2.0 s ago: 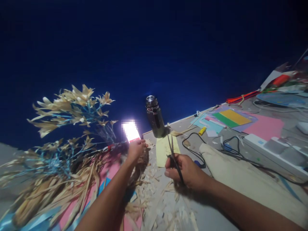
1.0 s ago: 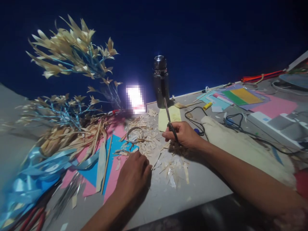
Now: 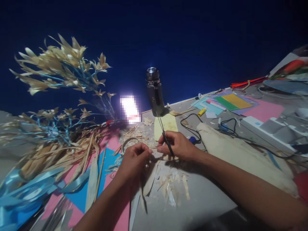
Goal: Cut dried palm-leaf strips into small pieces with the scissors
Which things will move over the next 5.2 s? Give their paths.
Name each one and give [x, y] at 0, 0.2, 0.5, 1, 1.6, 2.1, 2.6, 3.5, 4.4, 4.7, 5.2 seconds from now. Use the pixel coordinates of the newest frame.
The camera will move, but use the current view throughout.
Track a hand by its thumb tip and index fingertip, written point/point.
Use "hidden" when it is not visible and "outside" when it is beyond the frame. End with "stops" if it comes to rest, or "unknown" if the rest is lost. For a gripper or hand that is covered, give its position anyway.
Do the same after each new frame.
black-handled scissors: [165, 137] [164, 139] [160, 147] [160, 148] [162, 155] [164, 140] [163, 144] [165, 140] [151, 157] [151, 160] [152, 160]
small dried palm-leaf piece: [153, 151] [153, 156] [155, 165] [155, 169] [152, 163] [150, 161] [152, 167] [153, 162] [137, 154] stops
left hand: [153, 150]/[149, 155] [154, 154]/[148, 157] [156, 165]/[151, 169] [157, 169]/[152, 171] [152, 161]/[147, 167] [142, 156]/[149, 162] [151, 167]/[147, 173] [151, 162]/[148, 167] [134, 155]/[133, 154] [134, 156]/[131, 157] [133, 156]/[130, 160]
right hand: [156, 153]/[161, 147] [156, 156]/[158, 150] [153, 173]/[158, 162] [154, 173]/[157, 164] [156, 162]/[156, 158] [153, 161]/[159, 153] [152, 166]/[158, 157] [153, 160]/[159, 152] [151, 175]/[157, 178] [152, 182]/[158, 184] [153, 182]/[161, 185]

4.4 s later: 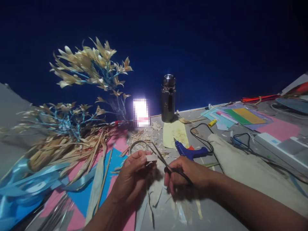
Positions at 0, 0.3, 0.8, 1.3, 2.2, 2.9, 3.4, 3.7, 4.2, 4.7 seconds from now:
black-handled scissors: [165, 163] [163, 166] [164, 166] [163, 166] [163, 171] [179, 147] [169, 156] [163, 164] [162, 168] [161, 169]
small dried palm-leaf piece: [151, 158] [150, 159] [151, 159] [150, 160] [149, 164] [165, 165] [159, 163] [154, 161] stops
left hand: [149, 158]/[146, 156] [149, 159]/[145, 160] [148, 159]/[144, 163] [147, 159]/[144, 162] [147, 161]/[144, 162] [164, 166]/[160, 169] [158, 161]/[152, 163] [153, 158]/[149, 163] stops
right hand: [166, 182]/[169, 187] [166, 191]/[170, 193] [166, 191]/[173, 195] [165, 191]/[178, 195] [169, 195]/[184, 197] [167, 168]/[170, 159] [163, 164]/[164, 173] [158, 181]/[163, 188] [162, 192]/[168, 196] [161, 191]/[169, 199]

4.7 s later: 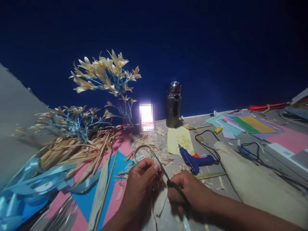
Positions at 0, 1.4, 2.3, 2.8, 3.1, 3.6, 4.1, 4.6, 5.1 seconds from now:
black-handled scissors: [166, 175] [166, 177] [166, 178] [166, 177] [166, 177] [181, 160] [180, 160] [179, 160] [181, 159]
small dried palm-leaf piece: [158, 166] [157, 168] [158, 170] [159, 171] [159, 172] [166, 176] [169, 176] [169, 174] [170, 182]
left hand: [159, 164]/[155, 169] [160, 166]/[155, 171] [161, 167]/[155, 172] [161, 168]/[155, 172] [161, 167]/[156, 172] [165, 171]/[160, 178] [170, 176]/[164, 181] [171, 174]/[164, 180] [169, 175]/[167, 180]
right hand: [166, 199]/[174, 208] [165, 202]/[178, 213] [167, 201]/[176, 214] [168, 204]/[180, 215] [168, 204]/[181, 215] [168, 184]/[170, 174] [168, 184]/[172, 174] [169, 184]/[172, 176] [174, 187]/[175, 177]

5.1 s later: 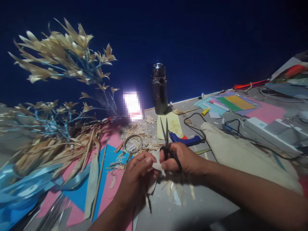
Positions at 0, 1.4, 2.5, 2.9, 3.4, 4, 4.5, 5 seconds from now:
black-handled scissors: [167, 144] [164, 143] [155, 162] [170, 138] [165, 145] [159, 167] stops
small dried palm-leaf piece: [157, 166] [155, 158] [149, 157] [155, 158] [154, 160] [147, 161] stops
left hand: [155, 159]/[154, 164] [154, 157]/[149, 158] [150, 153]/[146, 159] [155, 160]/[151, 162] [152, 161]/[149, 162] [146, 162]/[145, 161] [145, 161]/[144, 160] [144, 160]/[142, 160]
right hand: [160, 170]/[162, 161] [157, 159]/[160, 160] [149, 179]/[163, 189] [157, 159]/[161, 152] [156, 166]/[163, 164] [160, 188]/[176, 190] [162, 187]/[175, 191] [161, 187]/[177, 188]

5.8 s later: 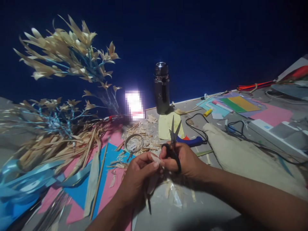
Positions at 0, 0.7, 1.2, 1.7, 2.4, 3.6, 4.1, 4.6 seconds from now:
black-handled scissors: [173, 142] [158, 164] [168, 144] [168, 150] [170, 152] [180, 127] [178, 132] [173, 137]
small dried palm-leaf piece: [157, 160] [147, 156] [154, 159] [159, 170] [162, 173] hidden hidden hidden
left hand: [160, 163]/[157, 165] [150, 158]/[146, 160] [156, 160]/[151, 163] [160, 169]/[155, 170] [161, 173]/[160, 175] unknown
right hand: [158, 169]/[163, 158] [158, 183]/[171, 188] [156, 170]/[160, 159] [159, 180]/[164, 166] [167, 181]/[170, 169] [168, 137]/[173, 137] [167, 139]/[171, 141] [167, 143]/[170, 145]

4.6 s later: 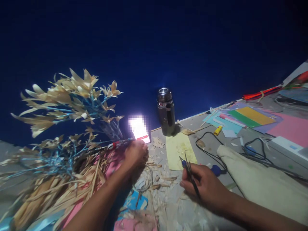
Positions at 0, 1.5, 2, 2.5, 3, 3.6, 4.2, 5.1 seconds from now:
black-handled scissors: [189, 173] [196, 154] [200, 156] [198, 154] [196, 154] [195, 159] [189, 164] [194, 165]
small dried palm-leaf piece: hidden hidden hidden hidden [180, 175] [184, 183] [186, 194] [182, 186]
left hand: [145, 146]/[145, 152] [174, 165]/[179, 164] [171, 171]/[176, 173] [168, 173]/[170, 176] [177, 179]/[174, 187] [181, 183]/[180, 188] [188, 194]/[181, 200] [180, 185]/[177, 192]
right hand: [183, 184]/[187, 186] [192, 162]/[184, 168] [190, 177]/[188, 171] [187, 167]/[190, 165] [184, 172]/[187, 167] [187, 182]/[186, 174] [186, 191]/[187, 187] [184, 190]/[186, 179]

